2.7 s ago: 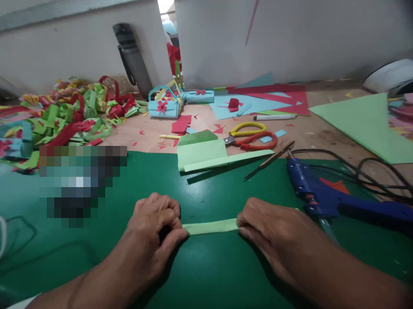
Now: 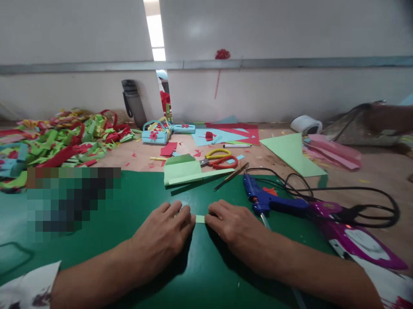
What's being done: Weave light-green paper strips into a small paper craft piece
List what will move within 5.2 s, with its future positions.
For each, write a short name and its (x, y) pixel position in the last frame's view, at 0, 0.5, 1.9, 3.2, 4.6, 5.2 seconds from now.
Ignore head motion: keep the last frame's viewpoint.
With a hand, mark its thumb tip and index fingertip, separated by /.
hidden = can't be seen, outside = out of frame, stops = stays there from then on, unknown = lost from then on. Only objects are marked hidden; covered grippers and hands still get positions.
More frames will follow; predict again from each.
light-green paper strip: (201, 219) (201, 219) (209, 224) (205, 222) (213, 207) (225, 208)
left hand: (185, 229)/(194, 220) (188, 249)/(197, 229) (181, 227)/(183, 218) (164, 238)/(166, 218) (191, 209)/(196, 217) (241, 209)/(237, 230)
right hand: (217, 227)/(210, 228) (213, 235)/(201, 225) (256, 231)/(237, 228) (262, 239)/(256, 237) (236, 205)/(233, 218) (228, 196)/(235, 215)

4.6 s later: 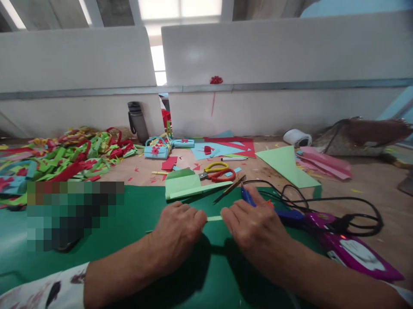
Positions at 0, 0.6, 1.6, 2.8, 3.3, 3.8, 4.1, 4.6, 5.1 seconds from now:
light-green paper strip: (213, 219) (222, 220) (253, 193) (245, 197) (235, 189) (222, 224) stops
folded light-green paper piece: (183, 184) (183, 184) (183, 184) (191, 196) (202, 197) (208, 202) (209, 206) stops
left hand: (192, 222)/(196, 230) (237, 219)/(235, 241) (229, 229)/(227, 251) (197, 189)/(193, 190) (196, 202)/(191, 204) (202, 209)/(202, 209) (206, 214)/(211, 211) (203, 214)/(209, 212) (200, 213)/(209, 206)
right hand: (234, 216)/(231, 230) (225, 207)/(233, 226) (228, 205)/(241, 227) (225, 206)/(233, 226) (227, 211)/(227, 216) (232, 212)/(228, 210) (227, 213)/(222, 209) (224, 218)/(222, 217) (225, 216)/(220, 213)

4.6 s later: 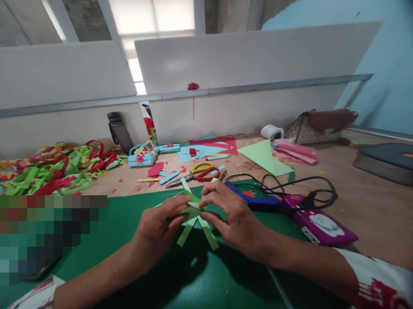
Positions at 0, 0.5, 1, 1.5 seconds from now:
folded light-green paper piece: (188, 206) (189, 204) (178, 203) (171, 200)
left hand: (185, 211)/(190, 208) (182, 211)/(188, 202) (185, 216)/(197, 213) (177, 215)/(189, 207)
right hand: (205, 212)/(202, 210) (205, 210)/(200, 207) (202, 218)/(195, 215) (231, 179)/(222, 176)

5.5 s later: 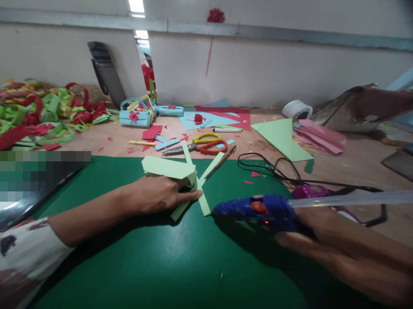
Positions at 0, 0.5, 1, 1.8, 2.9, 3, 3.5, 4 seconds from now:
folded light-green paper piece: (170, 170) (170, 169) (170, 170) (170, 169) (170, 168) (171, 168) (162, 163) (144, 148)
blue hot glue gun: (259, 213) (255, 213) (255, 212) hidden (250, 170) (264, 176) stops
left hand: (180, 192)/(200, 194) (176, 193)/(199, 193) (177, 193)/(200, 193) (177, 193)/(199, 192) (180, 191)/(201, 190) (180, 191)/(201, 190) (176, 183)/(192, 175) (155, 163)/(179, 150)

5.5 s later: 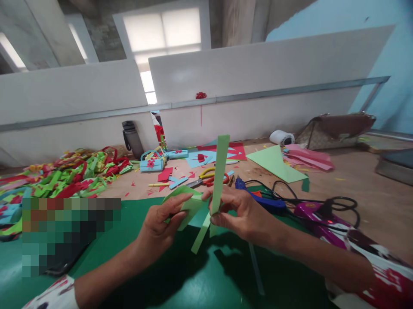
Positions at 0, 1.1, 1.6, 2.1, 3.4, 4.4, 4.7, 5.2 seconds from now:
light-green paper strip: (219, 179) (217, 184) (216, 189) (284, 157) (282, 172) stops
folded light-green paper piece: (187, 204) (185, 202) (185, 201) (190, 200) (192, 198) (197, 207) stops
left hand: (184, 212)/(192, 197) (184, 212)/(192, 206) (189, 213)/(198, 218) (188, 211)/(194, 215) (193, 213)/(195, 213) (200, 210)/(201, 213) (201, 209)/(203, 215) (203, 208)/(202, 217)
right hand: (209, 219)/(206, 219) (210, 225)/(211, 229) (211, 227)/(211, 230) (221, 189)/(221, 193) (212, 199)/(213, 199) (210, 196)/(213, 194) stops

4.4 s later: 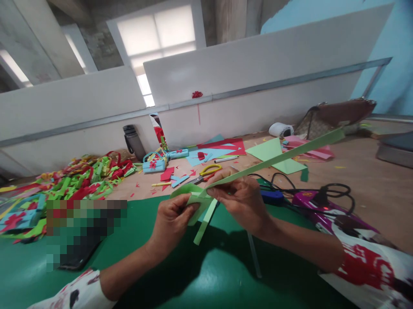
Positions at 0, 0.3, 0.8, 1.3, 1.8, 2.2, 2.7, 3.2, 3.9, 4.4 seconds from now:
light-green paper strip: (270, 162) (271, 162) (270, 161) (234, 144) (237, 143) (234, 142) (254, 149) (250, 231) (210, 241) (208, 243)
folded light-green paper piece: (196, 201) (197, 203) (198, 203) (199, 207) (199, 208) (199, 206) (199, 210) (199, 211) (194, 215) (194, 210)
left hand: (199, 204)/(200, 207) (200, 203)/(202, 209) (202, 202)/(201, 210) (206, 199)/(204, 204) (207, 196)/(204, 202) (205, 193)/(204, 201) (204, 190)/(208, 200) (206, 190)/(204, 204) (201, 188)/(205, 193) (198, 186)/(198, 189)
right hand: (207, 190)/(209, 188) (207, 190)/(209, 189) (207, 190)/(208, 188) (206, 186)/(207, 195) (205, 187)/(204, 191) (204, 187)/(203, 190) (205, 189)/(200, 186) (205, 192)/(198, 194) (210, 199)/(197, 191) (207, 205)/(196, 194)

